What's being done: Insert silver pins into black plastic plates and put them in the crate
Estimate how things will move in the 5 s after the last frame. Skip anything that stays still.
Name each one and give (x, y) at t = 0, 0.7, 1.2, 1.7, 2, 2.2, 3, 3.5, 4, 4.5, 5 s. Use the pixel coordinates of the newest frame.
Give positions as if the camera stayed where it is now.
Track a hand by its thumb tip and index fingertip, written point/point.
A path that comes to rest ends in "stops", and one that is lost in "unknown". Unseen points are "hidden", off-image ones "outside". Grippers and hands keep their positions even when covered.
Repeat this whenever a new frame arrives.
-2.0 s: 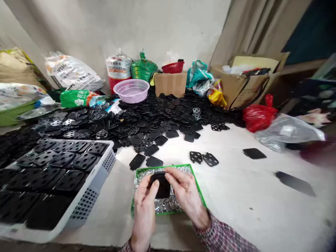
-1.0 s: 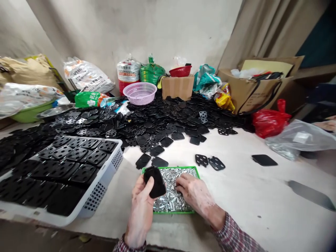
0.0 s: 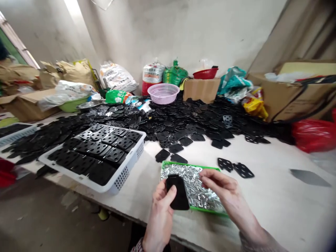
black plastic hinged plate assembly: (177, 192) (193, 196) (195, 200) (198, 202) (195, 198) (193, 196) (178, 194) (180, 194) (180, 195) (186, 194) (191, 194)
small silver pin: (198, 175) (200, 178) (202, 184) hidden hidden hidden hidden hidden hidden hidden hidden
left hand: (175, 186)/(175, 176) (192, 190)/(190, 179) (193, 192)/(191, 180) (196, 197)/(192, 184) (191, 192)/(185, 179) (182, 188)/(179, 177) (178, 187)/(171, 175) (184, 193)/(175, 174) (183, 192)/(173, 175) (192, 192)/(180, 175) (199, 192)/(185, 174)
right hand: (201, 178)/(198, 177) (205, 178)/(202, 177) (208, 183)/(201, 166) (214, 187)/(202, 166) (207, 184)/(202, 168) (200, 187)/(197, 180) (200, 189)/(200, 194) (199, 186)/(199, 195) (196, 187)/(197, 194) (202, 178)/(198, 182) (205, 182)/(197, 178)

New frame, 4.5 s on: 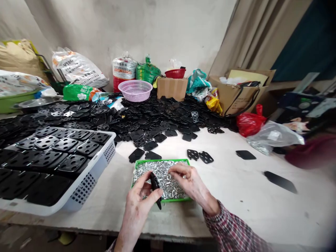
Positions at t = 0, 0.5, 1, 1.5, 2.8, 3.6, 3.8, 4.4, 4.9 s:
black plastic hinged plate assembly: (156, 190) (161, 188) (159, 184) (160, 186) outside outside (20, 148) (136, 159) (174, 164)
left hand: (161, 187)/(152, 172) (167, 184)/(156, 170) (168, 185)/(157, 168) (163, 188)/(154, 168) outside outside (18, 136)/(25, 131) (124, 127)/(138, 133) (160, 152)/(171, 154)
right hand: (171, 171)/(168, 175) (171, 174)/(165, 172) (172, 177)/(164, 166) (170, 177)/(159, 159) outside (37, 145)/(41, 140) (44, 148)/(43, 141) (138, 160)/(143, 142) (179, 164)/(178, 151)

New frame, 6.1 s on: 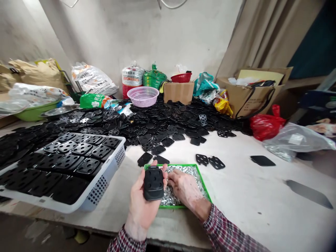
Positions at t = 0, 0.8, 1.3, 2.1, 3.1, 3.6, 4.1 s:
black plastic hinged plate assembly: (154, 183) (169, 185) (171, 186) (167, 183) (70, 192) outside outside
left hand: (147, 169)/(155, 162) (178, 183)/(166, 166) (179, 183)/(169, 167) (173, 186)/(162, 163) (78, 187)/(53, 166) outside outside
right hand: (171, 177)/(170, 183) (178, 175)/(178, 174) (183, 179)/(177, 178) (170, 181)/(165, 158) (53, 192)/(56, 175) outside unknown

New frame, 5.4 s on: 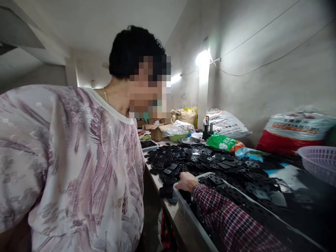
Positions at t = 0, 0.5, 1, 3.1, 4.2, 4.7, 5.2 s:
right hand: (178, 188)/(180, 183) (182, 191)/(184, 190) unknown

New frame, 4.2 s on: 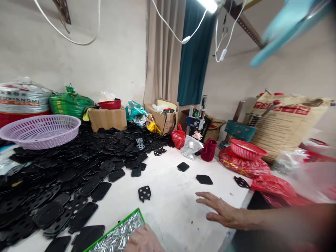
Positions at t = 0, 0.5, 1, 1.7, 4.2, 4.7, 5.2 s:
solid black plastic plate: (183, 167) (183, 167) (183, 167) (183, 167) hidden outside outside

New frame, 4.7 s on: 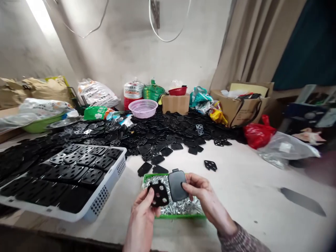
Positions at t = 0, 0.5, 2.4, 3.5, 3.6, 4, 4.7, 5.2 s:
perforated black plastic plate: (159, 195) (153, 191) (140, 181) (159, 192) (158, 194) (156, 194) (145, 191) (150, 195)
solid black plastic plate: (178, 185) (160, 190) (155, 176) (160, 191) (159, 192) (156, 193) (145, 190) (150, 194)
left hand: (154, 188)/(153, 191) (150, 188)/(152, 181) (138, 179)/(141, 173) (159, 190)/(159, 182) (159, 190)/(160, 183) (151, 188)/(153, 184) (144, 186)/(147, 184) (150, 188)/(152, 189)
right hand: (180, 183)/(178, 185) (162, 190)/(162, 180) (158, 176)/(159, 168) (162, 180)/(160, 182) (162, 180)/(160, 184) (164, 177)/(161, 176) (171, 192)/(171, 201) (170, 179)/(169, 183)

